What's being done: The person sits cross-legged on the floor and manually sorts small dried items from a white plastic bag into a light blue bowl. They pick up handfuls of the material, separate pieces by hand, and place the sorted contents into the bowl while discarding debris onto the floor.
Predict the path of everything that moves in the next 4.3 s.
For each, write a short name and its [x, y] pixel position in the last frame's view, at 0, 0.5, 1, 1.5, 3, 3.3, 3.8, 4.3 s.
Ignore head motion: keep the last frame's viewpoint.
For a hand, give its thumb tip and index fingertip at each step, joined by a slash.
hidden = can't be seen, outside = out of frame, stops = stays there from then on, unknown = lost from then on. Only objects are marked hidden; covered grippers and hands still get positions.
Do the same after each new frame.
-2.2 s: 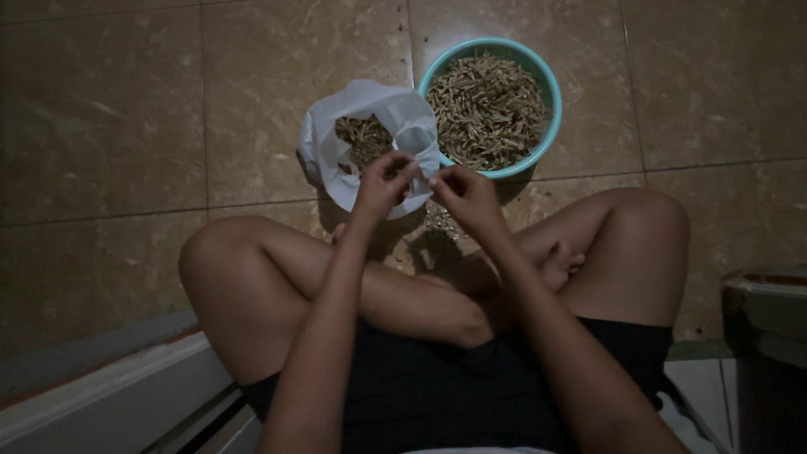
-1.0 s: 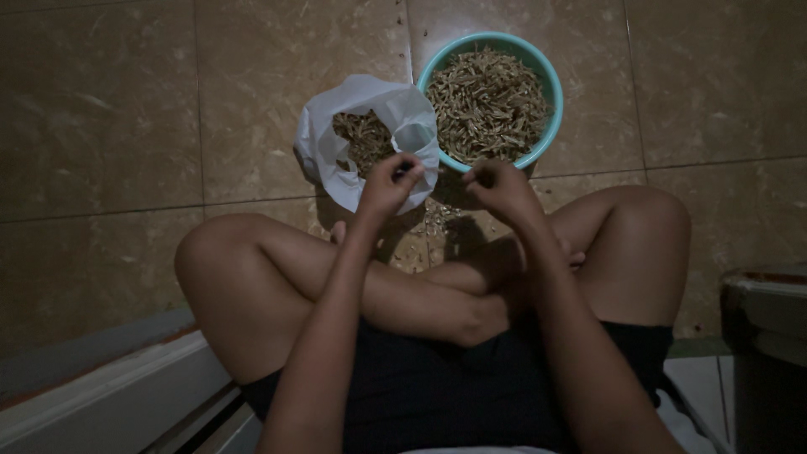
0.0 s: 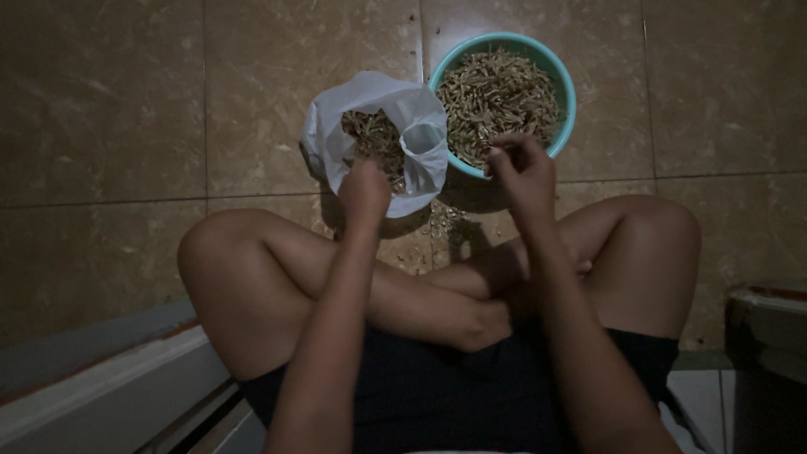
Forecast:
small dried fish: hidden hidden [397, 152] [440, 184] hidden hidden hidden hidden
small dried fish: hidden hidden hidden hidden hidden [382, 136] [437, 173] [446, 178]
left hand: [378, 174]/[377, 177] [379, 169]/[378, 176] [391, 155]/[395, 150] [439, 188]/[436, 189] [380, 147]/[375, 149] [377, 144]/[382, 146] [428, 177]/[430, 172] [438, 187]/[439, 181]
right hand: [494, 153]/[496, 144] [480, 161]/[477, 156] [464, 172]/[462, 168] [448, 183]/[445, 176] [472, 161]/[473, 146] [465, 166]/[465, 150] [448, 176]/[448, 166] [456, 175]/[454, 176]

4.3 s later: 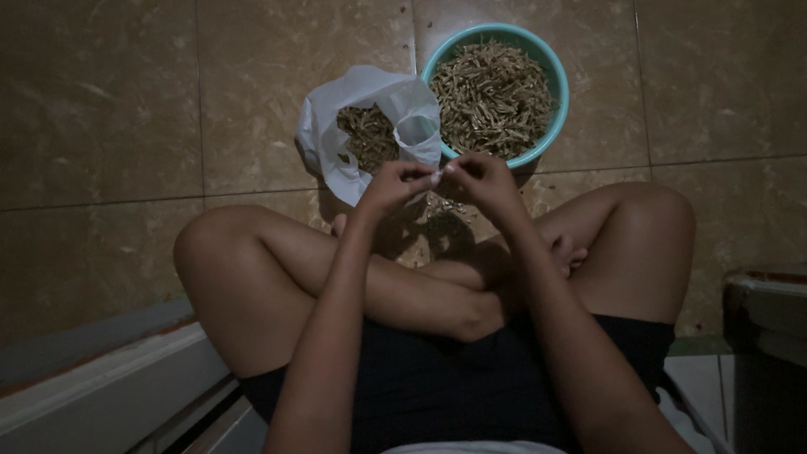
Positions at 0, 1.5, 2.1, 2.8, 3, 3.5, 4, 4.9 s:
small dried fish: [441, 173] [494, 133] [491, 138] [472, 170] [491, 159] hidden hidden hidden
left hand: [433, 182]/[435, 176] [439, 155]/[435, 149] [482, 136]/[477, 133] [454, 177]/[456, 172] [459, 181]/[451, 174] [465, 207]/[457, 203] [468, 202]/[462, 197] [479, 167]/[474, 166]
right hand: [450, 169]/[448, 171] [508, 133]/[504, 136] [507, 139]/[505, 138] [482, 166]/[485, 168] [500, 150]/[499, 152] [530, 140]/[528, 148] [525, 139]/[530, 156] [509, 143]/[508, 146]

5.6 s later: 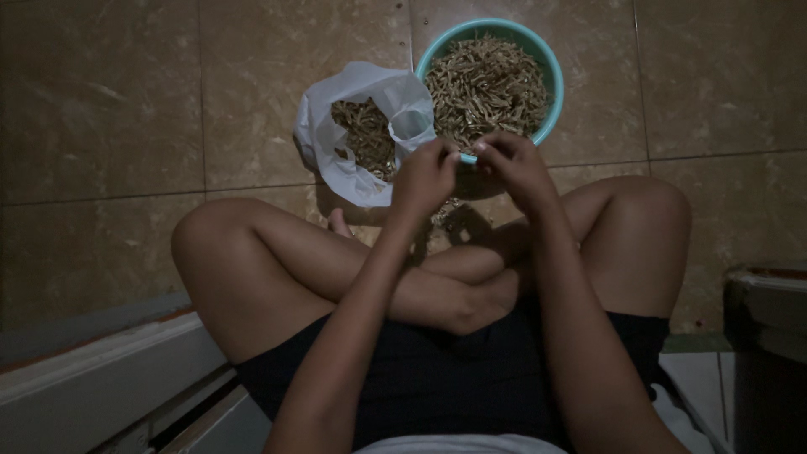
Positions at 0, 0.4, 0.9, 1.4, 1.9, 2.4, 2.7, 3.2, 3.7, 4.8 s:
white plastic bag of dried fish: [364, 130] [364, 130] [364, 130] [349, 135] [336, 132] [351, 125] [349, 127] [354, 124] stops
small bunch of dried fish: hidden hidden hidden hidden hidden hidden hidden hidden [436, 171] [453, 178]
left hand: [453, 156]/[452, 152] [434, 160]/[429, 162] [448, 185]/[437, 172] [319, 133]/[316, 121] [284, 149]/[285, 140] [289, 138]/[293, 114] [287, 134]/[289, 110] [283, 128]/[288, 108] [417, 168]/[415, 143] [442, 179]/[446, 172]
right hand: [478, 148]/[475, 148] [472, 174]/[467, 176] [467, 164]/[464, 161] [460, 125]/[462, 112] [346, 141]/[338, 118] [337, 129]/[333, 117] [316, 138]/[303, 113] [344, 151]/[333, 146] [445, 172]/[448, 160] [463, 180]/[462, 173]

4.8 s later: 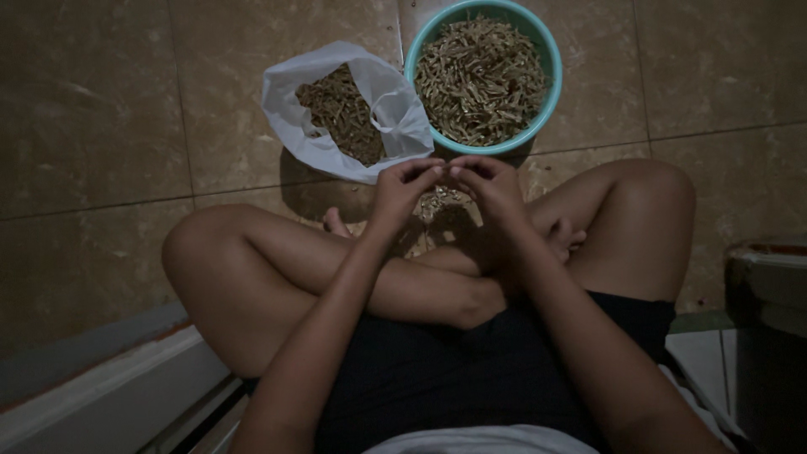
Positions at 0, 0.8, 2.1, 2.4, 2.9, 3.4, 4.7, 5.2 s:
small bunch of dried fish: [446, 170] [444, 174] [439, 176] [443, 172] [446, 171] [459, 159] hidden hidden
left hand: [435, 172]/[439, 165] [434, 169]/[438, 169] [430, 169]/[432, 164] [435, 174]/[436, 166] [430, 168]/[431, 161] [425, 167]/[425, 154] [279, 134]/[282, 130] [299, 131]/[301, 121]
right hand: [457, 173]/[455, 164] [456, 172]/[449, 173] [447, 176]/[445, 178] [450, 171]/[450, 169] [454, 176]/[453, 171] [464, 154]/[465, 152] [326, 164]/[328, 157] [348, 152]/[351, 144]

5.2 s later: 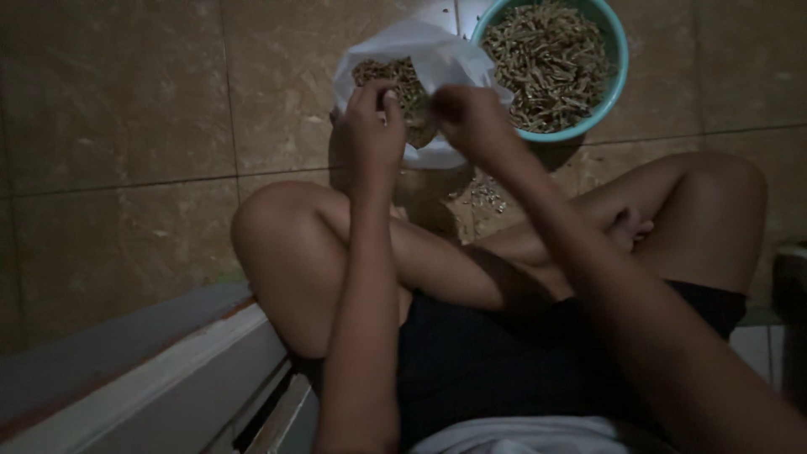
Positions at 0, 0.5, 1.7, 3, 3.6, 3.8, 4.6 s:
small bunch of dried fish: hidden [545, 150] [535, 153] [533, 165] [534, 166] [527, 167] [535, 174]
left hand: [392, 95]/[393, 84] [515, 137]/[542, 133] [506, 153]/[515, 158] [534, 171]/[528, 172] [532, 175]/[527, 175] [525, 178]/[522, 177] [535, 180]/[532, 171]
right hand: [434, 119]/[436, 113] [566, 147]/[560, 140] [556, 147]/[546, 145] [545, 159]/[540, 162] [547, 156]/[547, 160] [549, 157]/[549, 151] [541, 165]/[541, 163]

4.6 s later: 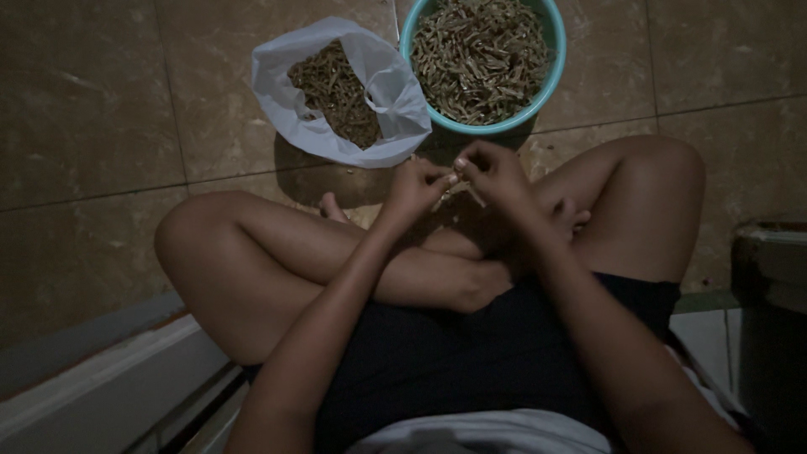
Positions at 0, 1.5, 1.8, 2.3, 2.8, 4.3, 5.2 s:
white plastic bag of dried fish: [340, 92] [340, 92] [340, 92] [340, 92] [340, 92] [340, 92] [322, 95]
small bunch of dried fish: [455, 173] hidden [435, 163] [440, 161] [443, 154] hidden hidden
left hand: [454, 179]/[452, 169] [432, 164]/[442, 151] [432, 164]/[439, 147] [431, 154]/[432, 147] [434, 155]/[439, 151] [358, 120]/[352, 114] [290, 106]/[291, 103]
right hand: [459, 163]/[461, 161] [503, 111]/[500, 99] [511, 112]/[508, 100] [447, 164]/[446, 160] [454, 159]/[448, 156] [485, 96]/[488, 90] [321, 134]/[317, 125]

